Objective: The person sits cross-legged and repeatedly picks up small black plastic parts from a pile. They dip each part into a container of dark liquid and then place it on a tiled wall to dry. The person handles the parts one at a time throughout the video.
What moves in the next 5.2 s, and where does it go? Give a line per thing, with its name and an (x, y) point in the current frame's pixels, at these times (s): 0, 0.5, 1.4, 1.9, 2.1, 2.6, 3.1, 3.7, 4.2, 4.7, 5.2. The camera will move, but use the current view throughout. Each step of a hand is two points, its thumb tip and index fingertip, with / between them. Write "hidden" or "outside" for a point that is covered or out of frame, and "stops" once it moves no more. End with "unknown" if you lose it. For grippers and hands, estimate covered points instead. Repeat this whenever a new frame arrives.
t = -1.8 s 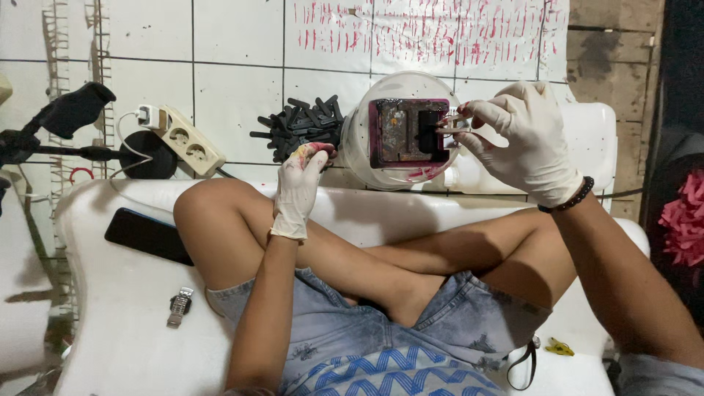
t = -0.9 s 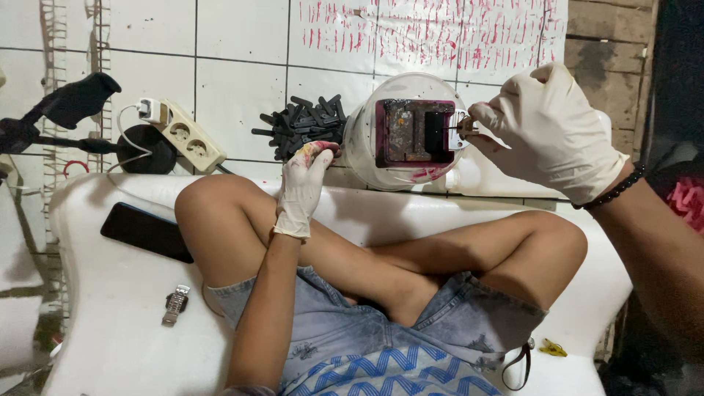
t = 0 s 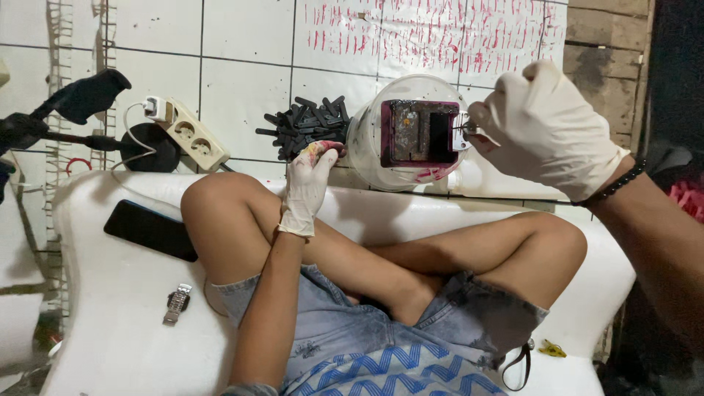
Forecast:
stained white clothespin: (468, 128) (482, 207) (437, 246) (509, 28) outside outside stops
small black plastic strip: (455, 128) (472, 198) (421, 235) (497, 19) outside outside stops
left hand: (332, 152)/(343, 149) (392, 207)/(391, 203) (434, 247)/(422, 233) (292, 90)/(305, 81) (289, 74)/(300, 68) (288, 71)/(297, 64) stops
right hand: (471, 131)/(497, 112) (495, 199)/(487, 206) (443, 252)/(443, 247) (526, 29)/(524, 37) outside outside outside outside outside outside outside

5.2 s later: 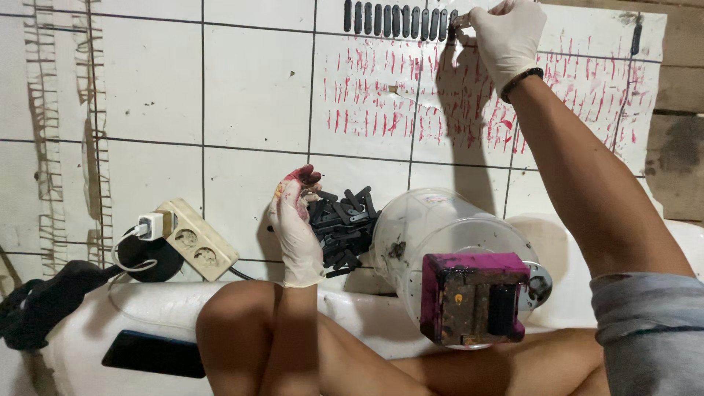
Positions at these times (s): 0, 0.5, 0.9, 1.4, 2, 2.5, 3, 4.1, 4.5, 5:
stained white clothespin: (462, 21) (464, 21) (485, 12) (648, 230) (534, 346) (520, 369) outside outside outside outside
small black plastic strip: hidden hidden hidden hidden hidden (369, 368) outside outside outside outside
left hand: (294, 185)/(308, 170) (295, 186)/(308, 170) (301, 181)/(309, 168) (330, 198)/(329, 188) (341, 219)/(342, 215) (371, 361)/(376, 346) outside outside outside outside
right hand: (477, 15)/(492, 35) (475, 15)/(486, 36) (501, 9)/(501, 15) (691, 252)/(666, 238) (553, 355)/(543, 340) (542, 377)/(535, 356) outside outside outside outside

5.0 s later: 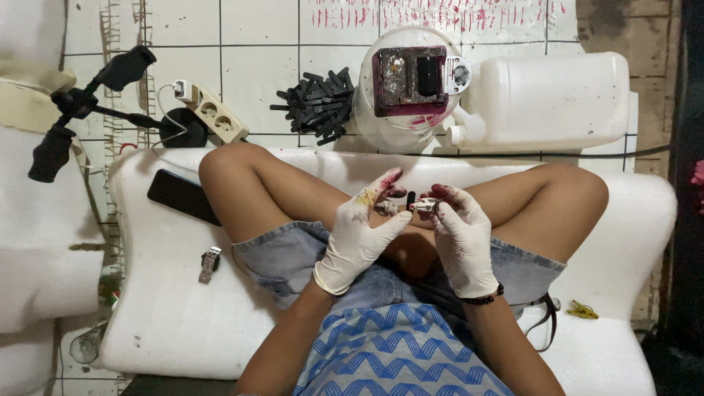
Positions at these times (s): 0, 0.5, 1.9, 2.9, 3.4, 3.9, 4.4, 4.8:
stained white clothespin: (426, 205) (423, 204) (447, 65) (450, 64) (447, 72) (439, 80) (463, 53) (454, 152)
small black plastic strip: (410, 201) (406, 201) (428, 74) (435, 69) (436, 72) (443, 71) (450, 70) (441, 146)
left hand: (411, 211)/(401, 178) (419, 207)/(411, 194) (327, 109)/(327, 104) (326, 114)/(331, 107) (328, 116)/(332, 108) (327, 117)/(333, 109) (322, 118)/(328, 108) (419, 175)/(408, 163)
right hand: (433, 205)/(437, 188) (433, 212)/(435, 192) (450, 73)/(455, 50) (445, 60)/(467, 53) (445, 71)/(465, 50) (439, 75)/(454, 50) (457, 59)/(472, 47) (461, 153)/(456, 154)

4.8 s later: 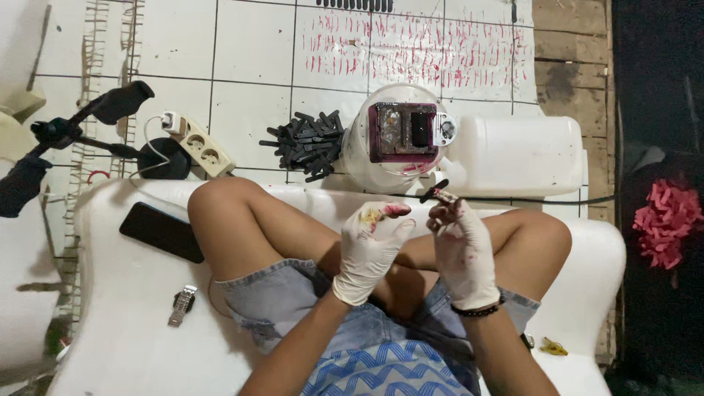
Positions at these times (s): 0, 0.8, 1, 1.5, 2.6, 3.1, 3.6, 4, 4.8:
stained white clothespin: (445, 198) (431, 239) (450, 249) (429, 264) (424, 247) (419, 239) (441, 196) (438, 124) (437, 125)
small black plastic strip: (433, 191) (408, 229) (406, 249) (409, 267) (406, 241) (402, 237) (422, 192) (421, 128) (422, 131)
left hand: (415, 219)/(405, 206) (406, 228)/(401, 225) (410, 249)/(405, 249) (406, 268)/(403, 265) (415, 260)/(408, 248) (415, 248)/(407, 235) (379, 195)/(376, 186) (320, 147)/(323, 144) (319, 146)/(324, 143)
right hand: (453, 199)/(447, 200) (436, 240)/(436, 243) (460, 250)/(463, 252) (429, 270)/(437, 259) (428, 247)/(432, 242) (421, 243)/(423, 230) (436, 204)/(450, 184) (436, 130)/(445, 108) (434, 131)/(435, 116)

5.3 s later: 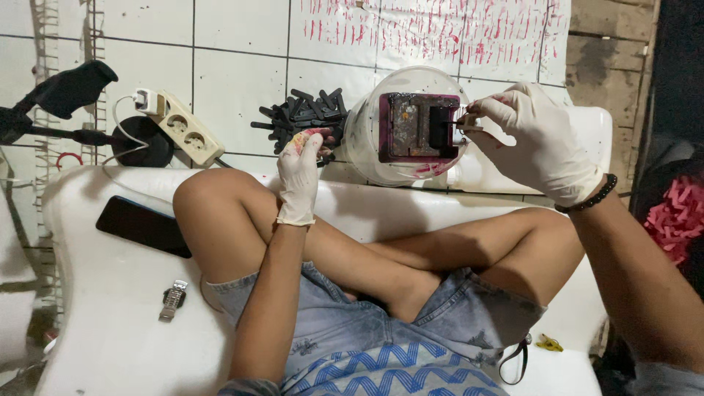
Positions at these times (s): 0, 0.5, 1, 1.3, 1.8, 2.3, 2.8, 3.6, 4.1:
stained white clothespin: (466, 122) (468, 123) (482, 105) (499, 15) outside outside outside stops
small black plastic strip: (450, 124) (453, 123) (467, 115) (486, 17) outside outside stops
left hand: (316, 136)/(328, 132) (317, 136)/(329, 131) (316, 138)/(327, 131) (322, 86)/(333, 83) (322, 68)/(330, 66) (319, 66)/(327, 63) stops
right hand: (470, 125)/(474, 111) (470, 122)/(481, 112) (483, 109)/(480, 98) (508, 12)/(509, 13) outside outside outside stops

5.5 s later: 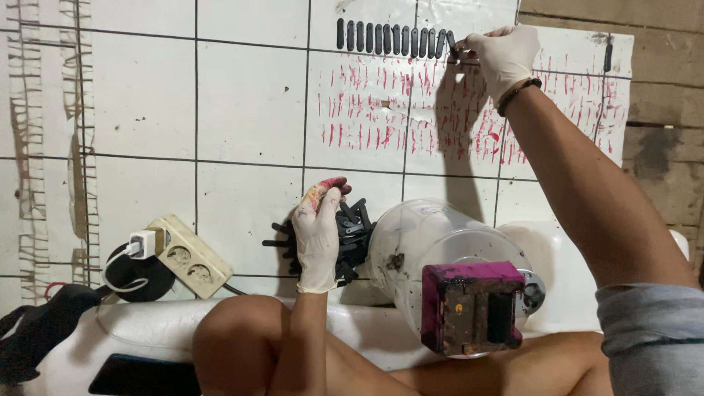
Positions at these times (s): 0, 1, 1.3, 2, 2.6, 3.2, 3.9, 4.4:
stained white clothespin: (463, 45) (465, 39) (464, 37) (460, 42) (454, 43) (452, 48) (500, 55) (586, 322)
left hand: (333, 191)/(343, 182) (334, 191)/(345, 181) (335, 191)/(345, 182) (335, 191)/(345, 180) (335, 190)/(345, 181) (335, 190)/(344, 180) (319, 187)/(329, 179) (315, 232)/(312, 220)
right hand: (468, 39)/(483, 44) (468, 36)/(468, 46) (468, 36)/(468, 40) (463, 37)/(458, 40) (459, 38)/(457, 42) (453, 44)/(444, 51) (506, 58)/(504, 56) (602, 337)/(592, 312)

